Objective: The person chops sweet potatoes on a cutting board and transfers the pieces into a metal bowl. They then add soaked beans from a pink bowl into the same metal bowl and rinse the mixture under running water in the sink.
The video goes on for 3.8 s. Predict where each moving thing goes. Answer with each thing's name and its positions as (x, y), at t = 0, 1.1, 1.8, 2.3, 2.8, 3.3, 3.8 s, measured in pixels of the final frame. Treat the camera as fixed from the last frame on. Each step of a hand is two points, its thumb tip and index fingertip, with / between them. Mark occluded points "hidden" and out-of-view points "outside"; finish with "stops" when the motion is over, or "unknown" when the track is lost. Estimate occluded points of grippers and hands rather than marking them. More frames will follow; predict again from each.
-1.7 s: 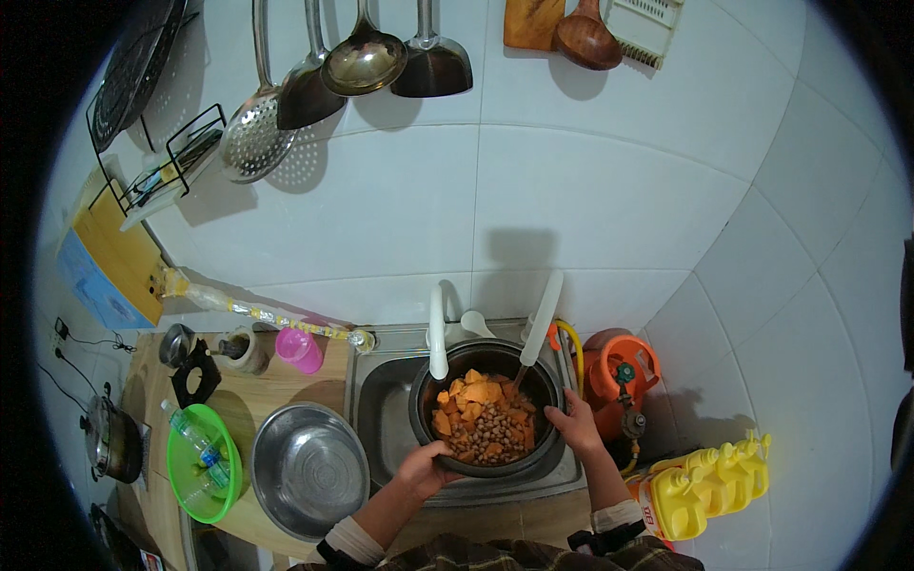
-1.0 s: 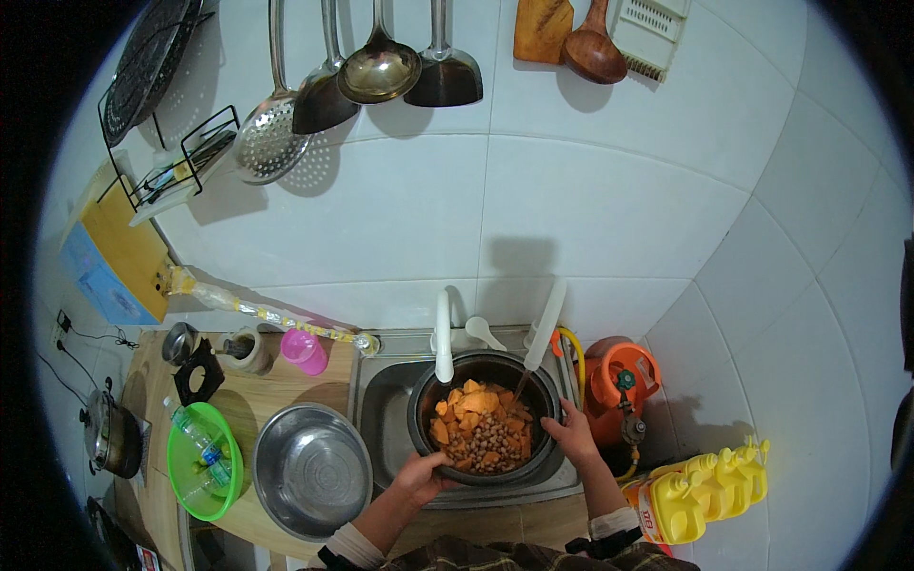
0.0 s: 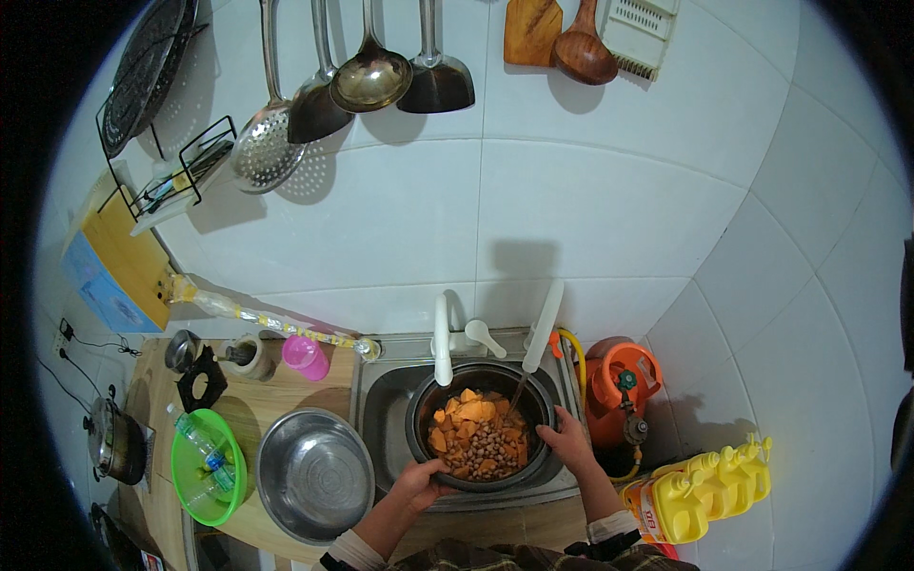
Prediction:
dark metal pot of sweet potatoes and beans: (480, 427) (482, 412) (478, 407) (477, 404) (480, 404) stops
left hand: (446, 465)/(449, 454) (451, 445)/(458, 437) (444, 434)/(450, 428) (444, 430)/(449, 421) (446, 433)/(453, 424) (451, 436)/(458, 428) (450, 441)/(457, 425)
right hand: (538, 427)/(550, 408) (544, 411)/(559, 393) (535, 405)/(551, 388) (537, 402)/(537, 392) (542, 402)/(544, 394) (545, 408)/(553, 393) (542, 410)/(550, 397)

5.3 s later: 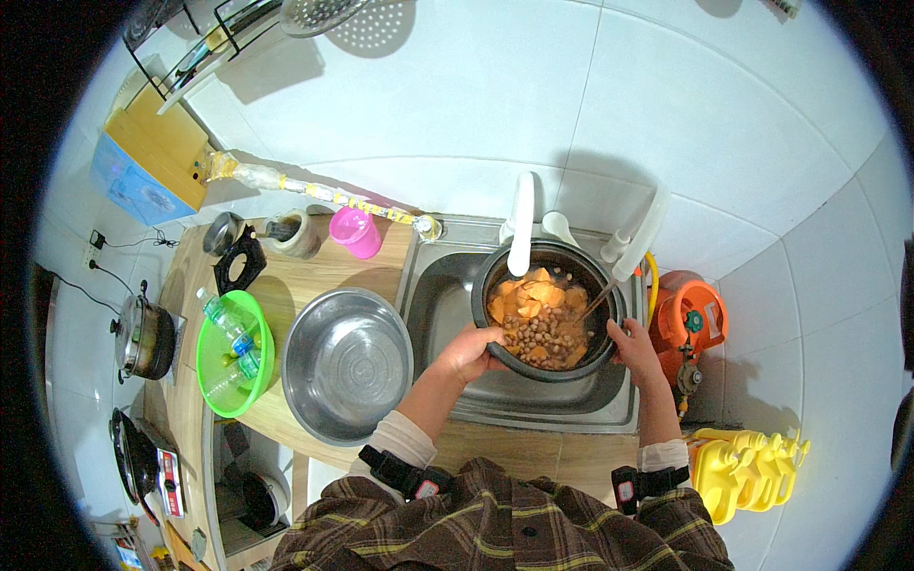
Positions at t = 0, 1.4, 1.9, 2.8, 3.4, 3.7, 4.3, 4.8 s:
dark metal pot of sweet potatoes and beans: (548, 310) (543, 320) (539, 319) (539, 325) (541, 330) (543, 330) (535, 340) (511, 366)
orange tap handle: (638, 268) (637, 265) (634, 260) (639, 252) stops
left hand: (505, 335)/(517, 323) (497, 342)/(497, 336) (494, 345)/(487, 334) (497, 351)/(478, 335) (496, 355)/(491, 344) (495, 356)/(498, 345) (487, 362)/(478, 349) (444, 388)/(441, 374)
right hand: (610, 321)/(612, 329) (632, 285)/(632, 283) (618, 285)/(631, 274) (652, 258)/(640, 257) (660, 248)/(643, 248) (660, 245)/(644, 246) (589, 323)/(596, 317) (578, 342)/(581, 334)

